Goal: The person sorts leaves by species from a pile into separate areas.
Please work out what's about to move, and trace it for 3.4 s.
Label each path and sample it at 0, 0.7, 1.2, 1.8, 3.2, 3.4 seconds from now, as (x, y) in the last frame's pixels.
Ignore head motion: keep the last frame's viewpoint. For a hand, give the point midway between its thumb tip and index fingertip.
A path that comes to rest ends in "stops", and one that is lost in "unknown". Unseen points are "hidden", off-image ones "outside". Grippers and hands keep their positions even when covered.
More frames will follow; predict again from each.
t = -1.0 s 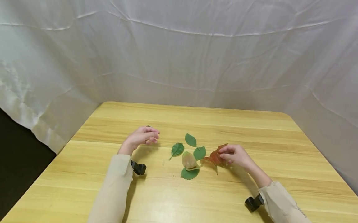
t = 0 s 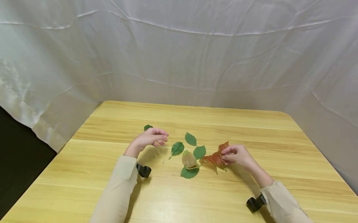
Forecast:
red leaf: (219, 159) (222, 161) (226, 159) (233, 147) (239, 132) (240, 131)
right hand: (223, 156) (227, 158) (232, 157) (239, 145) (245, 130) (245, 128)

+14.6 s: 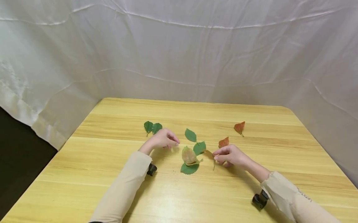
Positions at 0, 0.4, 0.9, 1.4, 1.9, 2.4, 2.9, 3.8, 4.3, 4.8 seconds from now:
red leaf with tan underside: (209, 154) (210, 155) (209, 155) (209, 154) (209, 152) (211, 154) (217, 152) (219, 154) (230, 147) (248, 138)
left hand: (179, 144) (183, 150) (184, 152) stops
right hand: (215, 156) (216, 155) (215, 154) (212, 155) (214, 155) (219, 154) (224, 153) (225, 154) (234, 146) (251, 137)

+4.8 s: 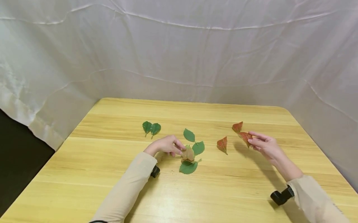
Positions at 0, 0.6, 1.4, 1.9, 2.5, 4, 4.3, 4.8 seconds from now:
red leaf with tan underside: (246, 138) (255, 133) (253, 129) (250, 129) stops
right hand: (249, 137) (259, 131) (256, 127) (254, 126) (253, 125) (241, 132) (232, 137) (229, 140)

